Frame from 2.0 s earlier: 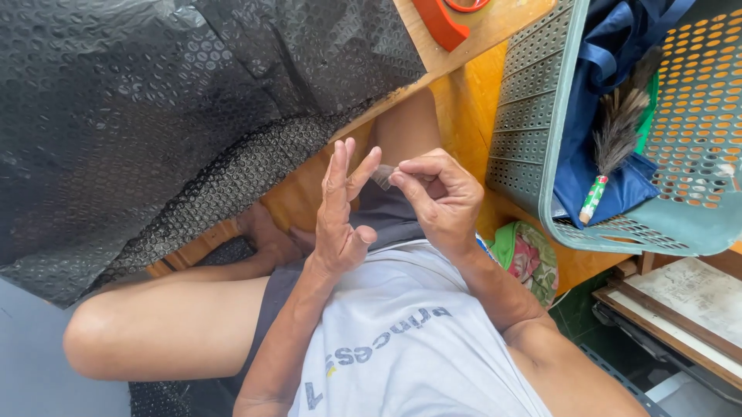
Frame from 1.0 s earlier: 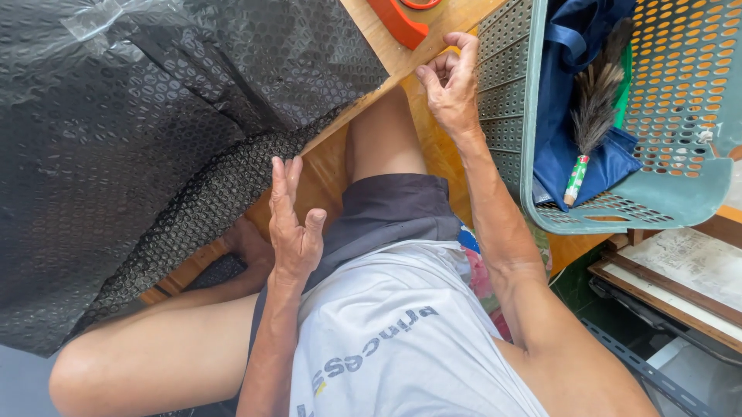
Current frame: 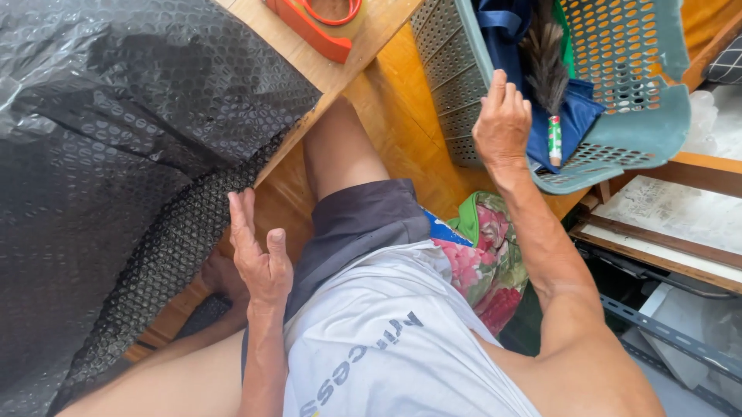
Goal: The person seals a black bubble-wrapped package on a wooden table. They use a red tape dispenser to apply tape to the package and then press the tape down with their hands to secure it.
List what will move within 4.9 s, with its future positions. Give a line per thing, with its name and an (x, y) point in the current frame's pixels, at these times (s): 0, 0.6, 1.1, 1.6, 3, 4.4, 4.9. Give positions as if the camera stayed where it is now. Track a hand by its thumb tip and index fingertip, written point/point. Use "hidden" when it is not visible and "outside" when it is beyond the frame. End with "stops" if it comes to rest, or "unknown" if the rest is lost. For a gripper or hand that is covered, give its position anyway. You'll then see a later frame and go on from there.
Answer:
gray-green plastic basket: (562, 83) (552, 83) (565, 108) (546, 114) (551, 110) (567, 87) (542, 107)
left hand: (278, 228)/(232, 194) (273, 223)/(241, 192) (276, 221)/(239, 194) (275, 218)/(238, 194) (283, 220)/(244, 196) (282, 217)/(243, 196) (288, 214)/(253, 194)
right hand: (483, 100)/(502, 69) (483, 123)/(487, 97) (479, 121)/(490, 96) (613, 159)/(670, 191) (479, 195)/(462, 192) (463, 145)/(457, 140) (571, 186)/(576, 180)

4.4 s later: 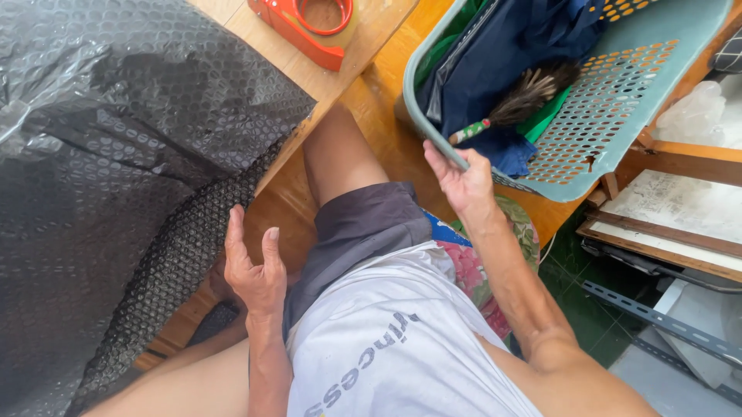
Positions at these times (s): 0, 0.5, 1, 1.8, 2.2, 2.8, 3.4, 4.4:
red tape dispenser: (307, 25) (307, 25) (307, 25) (297, 17) (358, 159) (324, 241) (319, 255) (319, 253)
gray-green plastic basket: (556, 87) (535, 107) (531, 81) stops
left hand: (273, 229)/(233, 210) (277, 226)/(242, 208) (269, 229)/(235, 218) (274, 241)/(259, 227) (237, 234)/(263, 194) (237, 253)/(252, 208) (265, 236)/(254, 218) (208, 260)/(236, 214)
right hand: (455, 150)/(449, 145) (568, 186)/(572, 180) (565, 103)/(640, 88) (287, 23)/(325, 47) (358, 158)/(364, 164) (325, 249)/(330, 240) (328, 291)/(329, 259) (326, 283)/(328, 255)

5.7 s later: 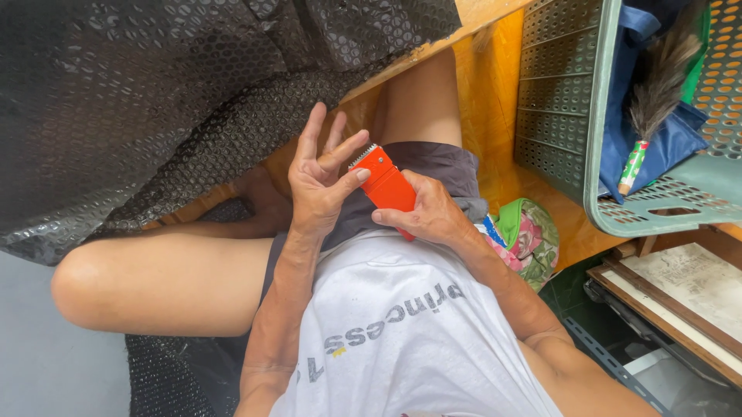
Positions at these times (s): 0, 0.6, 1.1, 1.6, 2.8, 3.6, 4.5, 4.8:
red tape dispenser: (385, 185) (396, 183) outside hidden outside stops
piece of clear tape: hidden hidden (347, 123) (345, 121) (381, 132) (383, 144) (516, 34) (509, 27)
left hand: (372, 173)/(318, 106) (388, 176)/(372, 118) (342, 183)/(304, 100) (270, 168)/(306, 92) (383, 226)/(342, 106) (419, 221)/(357, 106) (388, 182)/(338, 107) (386, 178)/(338, 105)
right hand: (377, 223)/(388, 199) (384, 209)/(393, 196) outside unknown

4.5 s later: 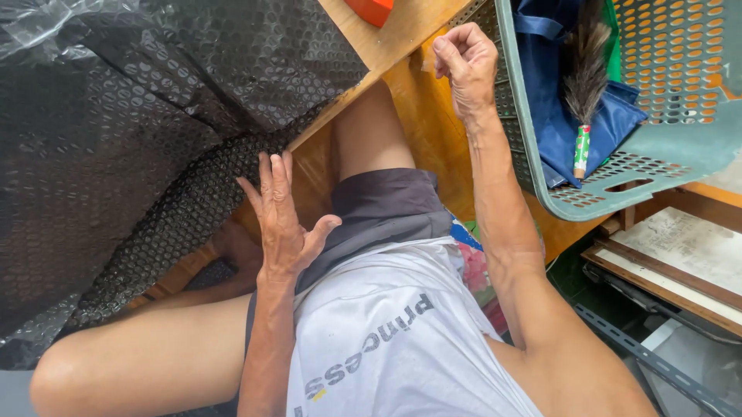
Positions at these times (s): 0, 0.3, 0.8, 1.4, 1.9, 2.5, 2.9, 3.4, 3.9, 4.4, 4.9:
red tape dispenser: (371, 10) (371, 10) (371, 10) outside (366, 211) (346, 227) stops
left hand: (339, 218)/(276, 162) (337, 215)/(276, 160) (333, 211)/(278, 162) (302, 198)/(287, 166) (243, 210)/(290, 159) (279, 215)/(282, 171) (282, 203)/(289, 173) (288, 202)/(279, 178) (245, 215)/(260, 176) (289, 224)/(253, 179) (326, 227)/(250, 177)
right hand: (435, 39)/(444, 44) (426, 31)/(438, 39) (452, 7)/(467, 8) (364, 19)/(379, 0) (374, 229)/(373, 216) (347, 250)/(352, 237) (350, 255)/(353, 241) (350, 271)/(352, 239) stops

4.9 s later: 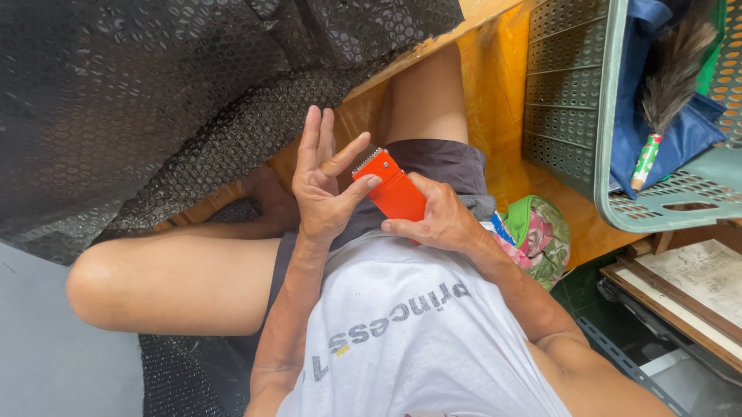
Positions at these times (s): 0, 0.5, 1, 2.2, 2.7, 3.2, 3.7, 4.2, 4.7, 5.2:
red tape dispenser: (391, 190) (391, 191) (389, 189) outside (534, 9) outside outside stops
black bubble-wrapped package: (174, 87) (174, 87) (174, 87) (174, 87) (131, 23) (151, 31) (171, 81) stops
piece of clear tape: hidden hidden hidden hidden hidden hidden (303, 169) (352, 159) (357, 170) (373, 163)
left hand: (377, 181)/(310, 112) (310, 168)/(307, 108) (378, 176)/(319, 111) (361, 167)/(300, 108) (216, 119)/(177, 114) (185, 155)/(146, 157) (243, 223)/(253, 149) (293, 232)/(304, 134) (378, 247)/(316, 148) (403, 220)/(346, 143)
right hand: (386, 233)/(393, 202) (386, 228)/(394, 201) (386, 230)/(395, 204) outside (509, 49)/(556, 22) unknown

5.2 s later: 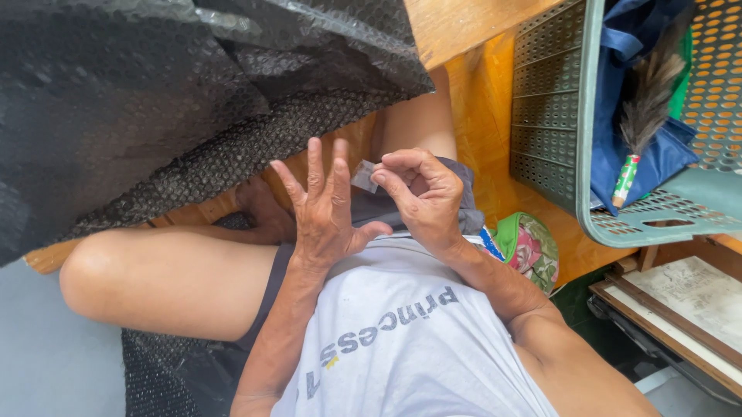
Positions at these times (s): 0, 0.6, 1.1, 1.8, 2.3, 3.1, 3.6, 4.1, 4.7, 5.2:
black bubble-wrapped package: (180, 93) (180, 93) (180, 93) (119, 81) (141, 73) (141, 92) (136, 86) (141, 81) (147, 75) (176, 65)
piece of clear tape: (365, 176) (538, 32) hidden hidden hidden hidden hidden hidden hidden hidden
left hand: (393, 231)/(339, 155) (352, 201)/(309, 149) (336, 193)/(291, 149) (30, 70)/outside (120, 66)/(40, 14) (243, 51)/(229, 33) (218, 45)/(226, 38) (224, 77)/(241, 84) (211, 106)/(202, 83) (139, 145)/(95, 128)
right hand: (382, 172)/(390, 155) (548, 13)/outside (538, 12)/(570, 12) (305, 23)/outside (284, 64)/(262, 43) (402, 72)/(424, 46) (432, 68)/(433, 61) (261, 64)/(254, 63) (181, 109)/(179, 105) (166, 111)/(165, 87)

